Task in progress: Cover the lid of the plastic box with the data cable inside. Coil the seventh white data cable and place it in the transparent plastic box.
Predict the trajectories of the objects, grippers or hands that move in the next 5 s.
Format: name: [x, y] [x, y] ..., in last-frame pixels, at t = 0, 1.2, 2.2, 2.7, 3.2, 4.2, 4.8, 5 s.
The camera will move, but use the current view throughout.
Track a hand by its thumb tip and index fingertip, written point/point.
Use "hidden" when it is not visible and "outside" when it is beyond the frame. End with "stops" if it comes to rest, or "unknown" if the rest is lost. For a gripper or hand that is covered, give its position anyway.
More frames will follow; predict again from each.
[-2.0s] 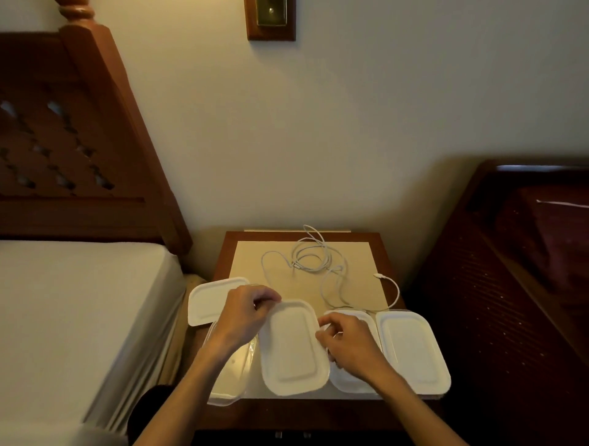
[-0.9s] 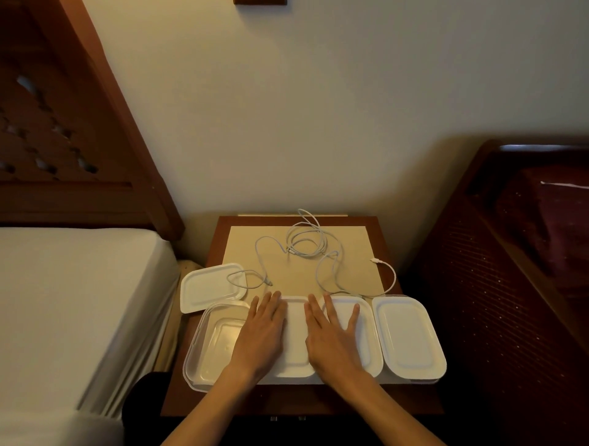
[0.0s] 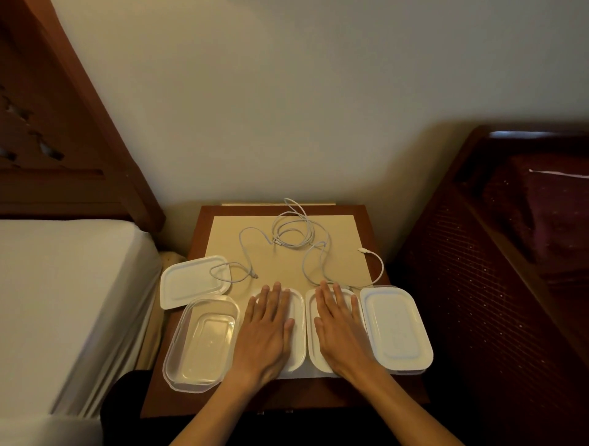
white plastic box lid: [279, 331] [282, 301] stops
thick white data cable: [298, 235] [298, 231] [311, 162] [274, 148] [258, 162] [283, 80] [296, 36] [313, 18]
left hand: [289, 317]/[285, 286] [265, 247]/[273, 225] [261, 189]/[266, 188] [249, 60]/[260, 67] [256, 140]/[264, 154] outside/[246, 5] outside outside
right hand: [318, 316]/[317, 285] [320, 237]/[321, 229] [308, 95]/[297, 117] [339, 101]/[357, 120] [402, 19]/[407, 40] [364, 47]/[352, 63] [330, 87]/[326, 25] [301, 53]/outside

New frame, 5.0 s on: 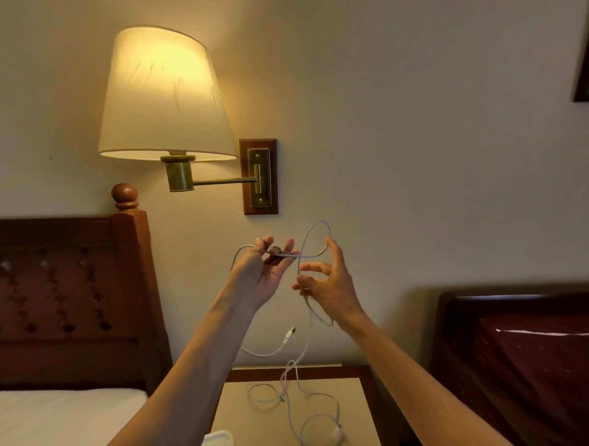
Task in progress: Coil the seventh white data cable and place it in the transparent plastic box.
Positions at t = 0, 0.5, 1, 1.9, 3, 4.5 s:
thick white data cable: [302, 257] [312, 264] [303, 252] [311, 261] [310, 269] [344, 262]
left hand: [263, 241]/[276, 241] [252, 284]/[241, 297] [257, 248]/[267, 255] [249, 251]/[257, 257] [284, 289]/[282, 306] [283, 295]/[284, 310]
right hand: [296, 275]/[322, 241] [337, 249]/[335, 267] [340, 258]/[362, 277] [377, 270]/[390, 294] [371, 242]/[373, 254] [381, 247]/[388, 251]

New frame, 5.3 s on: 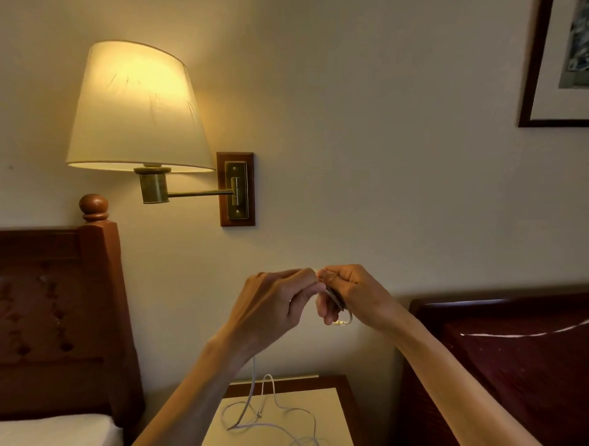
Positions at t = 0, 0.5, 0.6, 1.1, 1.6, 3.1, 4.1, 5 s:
thick white data cable: [333, 298] [343, 277] [358, 268] [355, 276] [348, 284] [316, 259] [296, 289] [331, 259]
left hand: [321, 284]/[314, 292] [292, 294]/[292, 315] [282, 308]/[286, 326] [346, 299]/[331, 315] [337, 270]/[321, 272] [318, 257]/[316, 265] [286, 246]/[295, 276] [318, 310]/[291, 327]
right hand: [323, 270]/[314, 294] [349, 254]/[358, 256] [367, 244]/[376, 245] [346, 242]/[338, 263] [335, 260]/[336, 288] [311, 228]/[306, 260] [305, 258]/[303, 275] [331, 231]/[322, 250]

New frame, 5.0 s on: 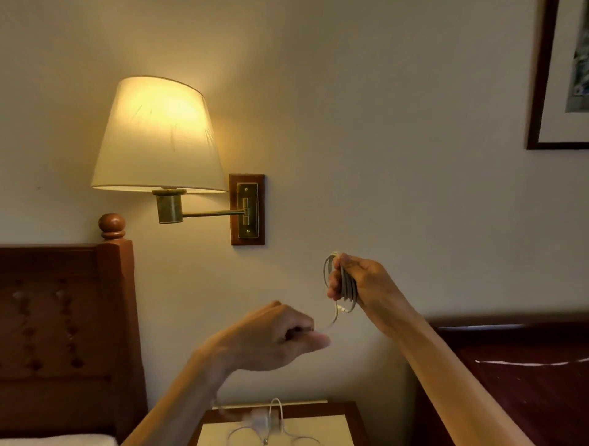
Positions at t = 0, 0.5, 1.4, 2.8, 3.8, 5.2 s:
thick white data cable: [341, 281] [317, 305] [341, 297] [332, 304] [309, 325] [287, 317]
left hand: [328, 333]/[301, 351] [311, 281]/[301, 290] [248, 312]/[256, 324] [238, 319]/[246, 331] [304, 308]/[309, 324] [265, 288]/[270, 318]
right hand: [341, 253]/[332, 272] [317, 275]/[313, 304] [352, 268]/[356, 275] [345, 270]/[344, 285] [315, 288]/[312, 319] [308, 299]/[297, 310]

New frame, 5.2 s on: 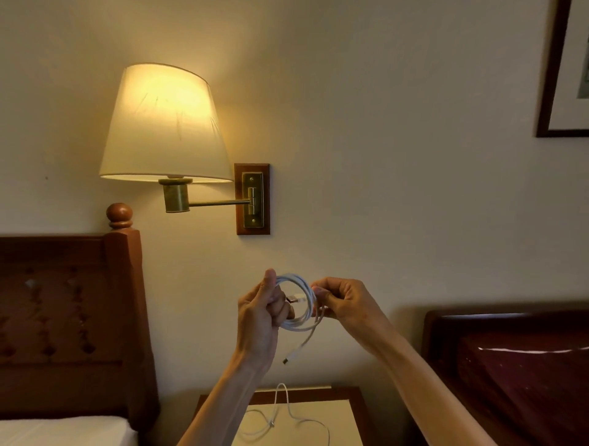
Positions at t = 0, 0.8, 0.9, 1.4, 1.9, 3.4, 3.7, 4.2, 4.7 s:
thick white data cable: [294, 303] [303, 300] [305, 294] [296, 296] [311, 300] [286, 307] [284, 301] [286, 292] [286, 308]
left hand: [273, 274]/[278, 303] [289, 289]/[304, 295] [294, 302]/[303, 307] [281, 313]/[290, 306] [292, 322]/[286, 308] [277, 288]/[275, 312] [278, 287]/[280, 309] [278, 285]/[281, 311] [276, 291]/[264, 316]
right hand: [314, 286]/[303, 296] [315, 281]/[300, 283] [318, 275]/[304, 276] [311, 280]/[295, 280] [320, 280]/[310, 282] [307, 322]/[303, 314] [312, 304]/[303, 305] [294, 293]/[309, 293] [301, 308]/[304, 297]

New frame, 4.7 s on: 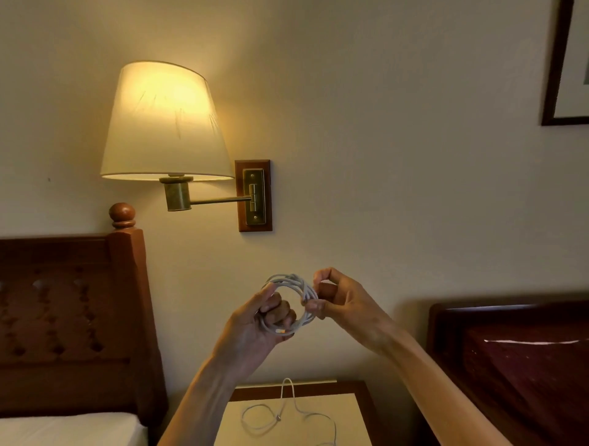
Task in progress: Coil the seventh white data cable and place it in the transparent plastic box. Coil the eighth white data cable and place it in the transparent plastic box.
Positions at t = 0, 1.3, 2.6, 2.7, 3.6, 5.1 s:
thick white data cable: [289, 303] [318, 302] outside outside outside outside
thin white data cable: [295, 410] [295, 410] [295, 410] [295, 410] [295, 410] [301, 391]
left hand: [279, 287]/[267, 311] [289, 307]/[282, 313] outside outside outside [284, 408]/[294, 390]
right hand: [304, 303]/[307, 292] [331, 280]/[314, 285] outside outside outside [315, 387]/[308, 397]

